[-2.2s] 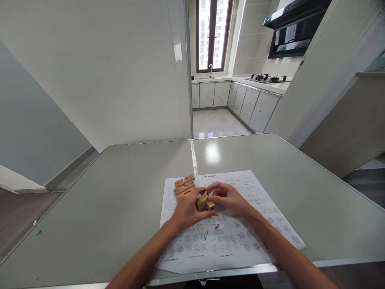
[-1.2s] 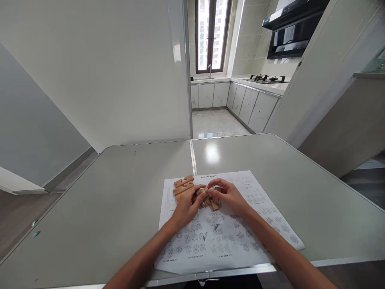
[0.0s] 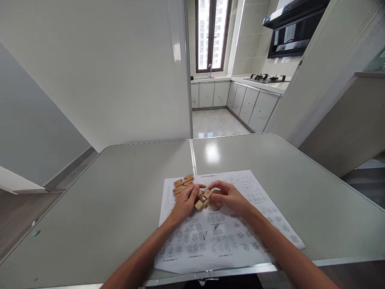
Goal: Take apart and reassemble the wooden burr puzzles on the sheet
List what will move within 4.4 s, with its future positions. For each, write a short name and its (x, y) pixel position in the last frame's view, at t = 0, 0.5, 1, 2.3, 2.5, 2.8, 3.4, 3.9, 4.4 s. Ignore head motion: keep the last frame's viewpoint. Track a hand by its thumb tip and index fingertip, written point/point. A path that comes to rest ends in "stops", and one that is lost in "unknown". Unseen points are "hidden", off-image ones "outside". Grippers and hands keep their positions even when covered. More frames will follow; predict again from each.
pale wooden burr puzzle blocks: (205, 200) (210, 199) (211, 200) (198, 200) (196, 199) (193, 197) (186, 195) stops
left hand: (200, 186)/(207, 187) (206, 193)/(208, 190) (207, 199)/(209, 190) (201, 202)/(207, 191) (199, 197)/(204, 190) (199, 195)/(202, 189) (209, 207)/(216, 205) (209, 209)/(216, 208) (209, 209)/(216, 208)
right hand: (211, 197)/(208, 191) (219, 178)/(217, 179) (211, 184)/(211, 187) (208, 192)/(206, 191) stops

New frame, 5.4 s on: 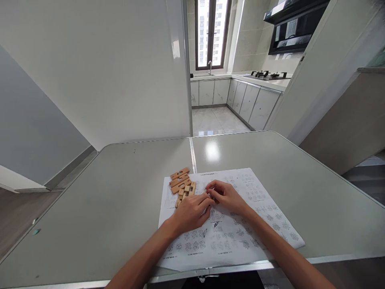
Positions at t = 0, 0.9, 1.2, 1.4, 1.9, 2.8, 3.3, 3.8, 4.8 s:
flat notched brown wooden slat: (180, 173) (180, 173) (180, 173) (180, 173) (180, 173) (180, 173) (185, 169) (185, 167) (208, 158)
flat slotted brown wooden slat: (179, 181) (179, 181) (179, 181) (179, 181) (179, 181) (179, 181) (195, 171) (199, 168) (241, 153)
flat notched brown wooden slat: (180, 186) (180, 186) (180, 186) (180, 186) (180, 186) (180, 186) (183, 182) (179, 182) (202, 175)
left hand: (209, 207)/(215, 207) (209, 207)/(214, 207) (209, 207)/(214, 207) (210, 208)/(214, 209) (194, 190)/(197, 189) (180, 180)/(179, 174) (183, 180)/(179, 174) (178, 181)/(176, 178) (200, 176)/(196, 170)
right hand: (208, 190)/(206, 192) (208, 190)/(207, 192) (208, 190)/(206, 192) (208, 190)/(206, 192) (207, 190)/(205, 191) (206, 189)/(205, 190) (207, 187)/(205, 190) (207, 188)/(205, 189) (214, 175)/(206, 169)

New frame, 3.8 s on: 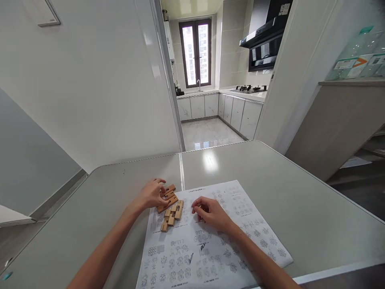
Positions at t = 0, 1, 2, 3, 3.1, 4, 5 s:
flat notched brown wooden slat: (168, 190) (186, 181) (198, 193) (195, 197) (194, 197) (190, 201) (187, 205)
flat slotted brown wooden slat: (168, 197) (186, 188) (204, 200) (210, 194) (210, 192) (207, 195) (198, 197)
flat notched brown wooden slat: (168, 204) (188, 196) (209, 202) (215, 194) (216, 195) (211, 209) (224, 186)
left hand: (167, 202)/(165, 199) (187, 196)/(184, 190) (202, 196)/(202, 195) (182, 191)/(193, 199) (183, 191)/(193, 199) (197, 201)/(198, 197) (197, 200)/(197, 205)
right hand: (194, 208)/(192, 209) (199, 195)/(193, 188) (202, 191)/(198, 202) (210, 188)/(208, 194) (210, 188)/(209, 194) (211, 191)/(206, 194) (226, 184)/(227, 186)

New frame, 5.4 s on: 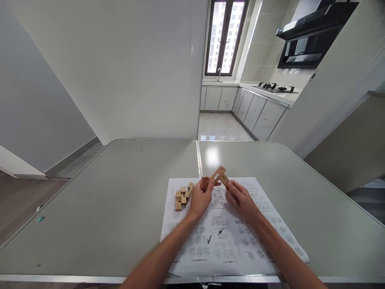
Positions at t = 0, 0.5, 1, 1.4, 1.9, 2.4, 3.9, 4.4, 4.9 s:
flat notched brown wooden slat: (205, 184) (206, 183) hidden hidden hidden hidden hidden (221, 198) (211, 186)
flat slotted brown wooden slat: (217, 175) (217, 175) (217, 176) (218, 178) (220, 178) (215, 176) (223, 184) (230, 180) (232, 179)
left hand: (215, 179)/(217, 181) (217, 181)/(216, 182) (217, 182)/(216, 183) (218, 184)/(218, 182) (220, 185)/(221, 177) (215, 179)/(215, 174) (225, 191)/(225, 185) (226, 195)/(229, 181) (211, 177)/(222, 184)
right hand: (229, 181)/(230, 191) (225, 182)/(227, 192) (225, 182)/(228, 192) (224, 182)/(227, 191) (230, 177)/(226, 189) (225, 182)/(226, 196) (229, 179)/(228, 196) (238, 175)/(233, 191) (240, 174)/(236, 191)

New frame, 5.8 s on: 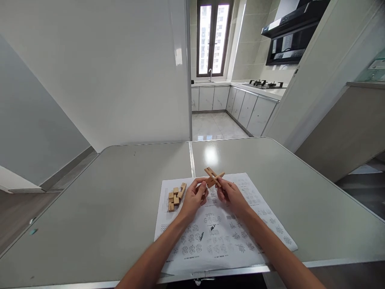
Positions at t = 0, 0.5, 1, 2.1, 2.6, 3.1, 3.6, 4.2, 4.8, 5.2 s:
flat notched brown wooden slat: (209, 183) (206, 181) (209, 183) (210, 179) (210, 179) (211, 183) (210, 184) (209, 191) (208, 189) (224, 173)
flat slotted brown wooden slat: (219, 177) (215, 180) (215, 179) (216, 181) (216, 182) (216, 182) (217, 183) (218, 190) (218, 188) (226, 173)
flat notched brown wooden slat: (214, 177) (211, 179) (211, 179) (214, 182) (213, 182) (210, 179) (212, 178) (212, 185) (211, 187) (223, 174)
left hand: (208, 182)/(210, 183) (204, 180)/(209, 179) (208, 183)/(212, 181) (207, 182)/(210, 181) (206, 182)/(207, 186) (204, 182)/(206, 187) (203, 181)/(203, 187) (210, 185)/(207, 191) (206, 183)/(208, 189) (203, 181)/(205, 179)
right hand: (220, 177)/(217, 188) (217, 180)/(215, 191) (217, 179)/(219, 191) (216, 183)/(217, 193) (216, 184)/(218, 194) (216, 185)/(217, 195) (217, 188)/(215, 197) (214, 199)/(213, 205) (212, 200)/(212, 211) (221, 179)/(219, 184)

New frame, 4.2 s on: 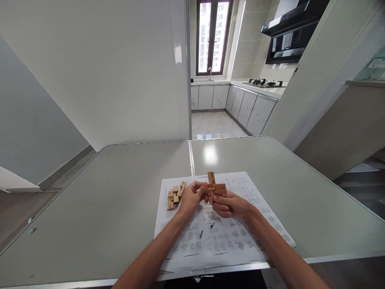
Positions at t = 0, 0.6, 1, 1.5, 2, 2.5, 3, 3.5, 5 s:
pale wooden burr puzzle blocks: (175, 196) (175, 196) (175, 196) (175, 196) (175, 196) (175, 196) hidden hidden (201, 201)
flat notched brown wooden slat: (208, 189) (208, 188) (224, 172) (239, 171) (241, 173) stops
flat slotted brown wooden slat: (218, 189) (217, 187) (225, 172) (236, 170) (239, 172) (241, 175) stops
flat notched brown wooden slat: (212, 183) (211, 185) (223, 172) (238, 172) (239, 174) stops
left hand: (210, 184)/(207, 189) (206, 182)/(207, 187) (203, 179)/(205, 178) (205, 182)/(205, 182) (217, 193)/(216, 194) (197, 188)/(200, 181) (187, 185)/(186, 178) (189, 187)/(193, 178) (198, 181)/(202, 183)
right hand: (214, 197)/(212, 204) (212, 199)/(211, 210) (221, 177)/(218, 182) (235, 172)/(234, 174) (236, 171)/(236, 174) (225, 175)/(232, 181) (222, 176)/(229, 182) (221, 176)/(227, 182) (208, 190)/(208, 192)

